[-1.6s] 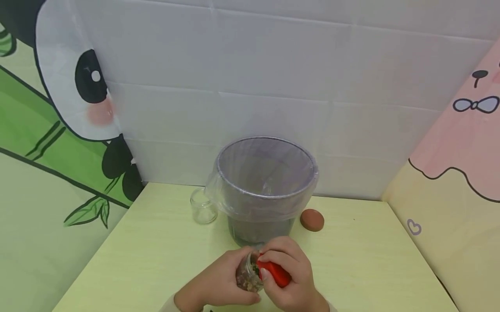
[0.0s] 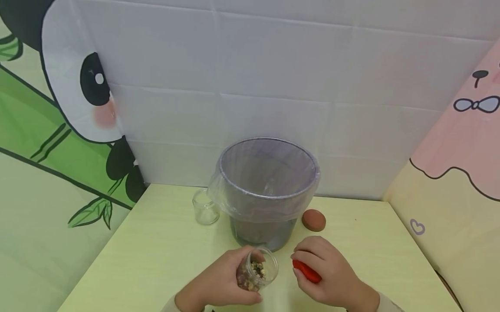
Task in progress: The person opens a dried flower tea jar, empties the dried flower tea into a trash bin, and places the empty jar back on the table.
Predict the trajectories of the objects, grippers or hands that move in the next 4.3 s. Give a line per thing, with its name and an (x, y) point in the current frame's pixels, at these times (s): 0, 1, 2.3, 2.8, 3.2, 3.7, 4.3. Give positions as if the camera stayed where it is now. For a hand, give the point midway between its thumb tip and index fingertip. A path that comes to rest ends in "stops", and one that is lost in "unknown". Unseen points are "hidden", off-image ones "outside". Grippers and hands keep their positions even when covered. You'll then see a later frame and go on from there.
red jar lid: (308, 270) (337, 233) (344, 207) (345, 212) (340, 218) hidden hidden
right hand: (286, 264) (327, 229) (335, 207) (335, 212) (331, 217) (327, 216) (325, 218)

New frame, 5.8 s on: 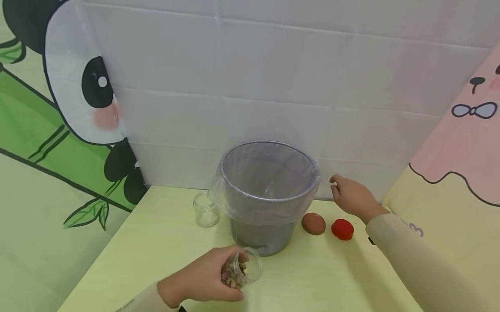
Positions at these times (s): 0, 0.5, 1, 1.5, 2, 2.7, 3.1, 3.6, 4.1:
clear flower tea jar: (241, 269) (228, 244) (220, 200) (204, 163) (210, 148) (221, 134) (223, 133) (225, 138) (227, 146)
left hand: (240, 275) (227, 252) (218, 210) (201, 174) (203, 160) (213, 145) (213, 144) (215, 146) (215, 150)
right hand: (323, 185) (312, 168) (305, 164) (300, 160) stops

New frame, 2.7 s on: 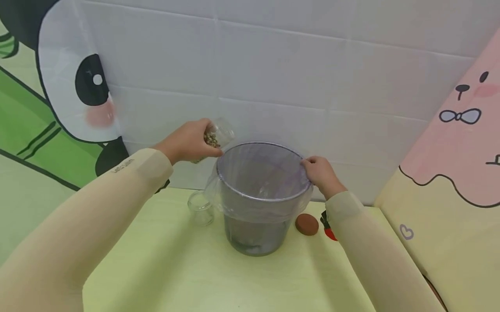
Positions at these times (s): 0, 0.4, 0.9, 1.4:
clear flower tea jar: (219, 134) (221, 134) (222, 138) (225, 146)

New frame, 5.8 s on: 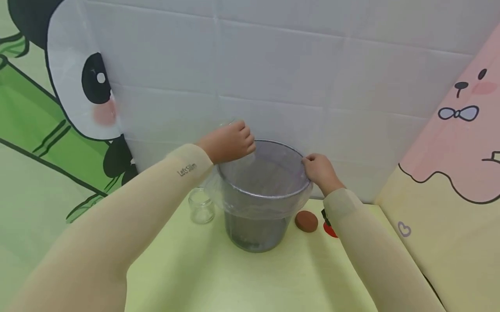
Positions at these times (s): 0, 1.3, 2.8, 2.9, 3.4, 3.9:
clear flower tea jar: (237, 152) (200, 121) (133, 134) (135, 139) (141, 161) (149, 171)
left hand: (237, 140) (186, 122) (140, 138) (140, 142) (144, 161) (150, 171)

